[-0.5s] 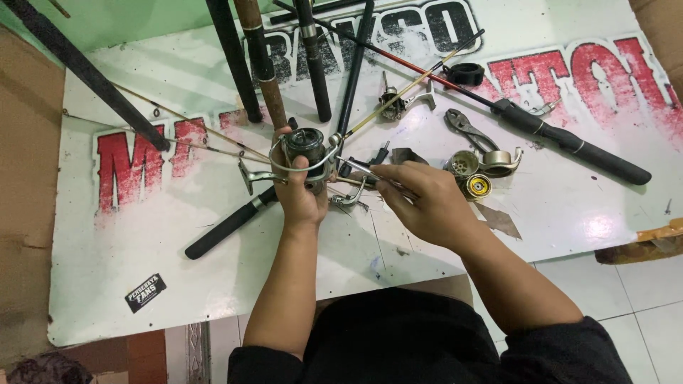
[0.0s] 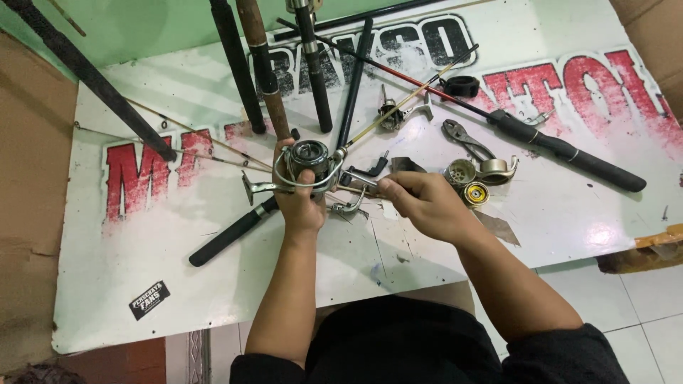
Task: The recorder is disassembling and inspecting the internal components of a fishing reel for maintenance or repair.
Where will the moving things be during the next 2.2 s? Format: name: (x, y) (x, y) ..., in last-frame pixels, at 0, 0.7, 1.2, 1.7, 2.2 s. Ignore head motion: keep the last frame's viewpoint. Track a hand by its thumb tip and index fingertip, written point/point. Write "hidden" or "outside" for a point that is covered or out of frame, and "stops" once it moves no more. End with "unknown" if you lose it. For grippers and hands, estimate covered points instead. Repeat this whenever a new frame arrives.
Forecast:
left hand: (307, 168)/(292, 140) (300, 164)/(289, 140) (300, 160)/(290, 138) (302, 160)/(290, 135) (289, 157)/(285, 134)
right hand: (387, 181)/(376, 190) (374, 181)/(374, 175) (378, 178)/(372, 170) (379, 182)/(371, 173) (378, 201)/(367, 174)

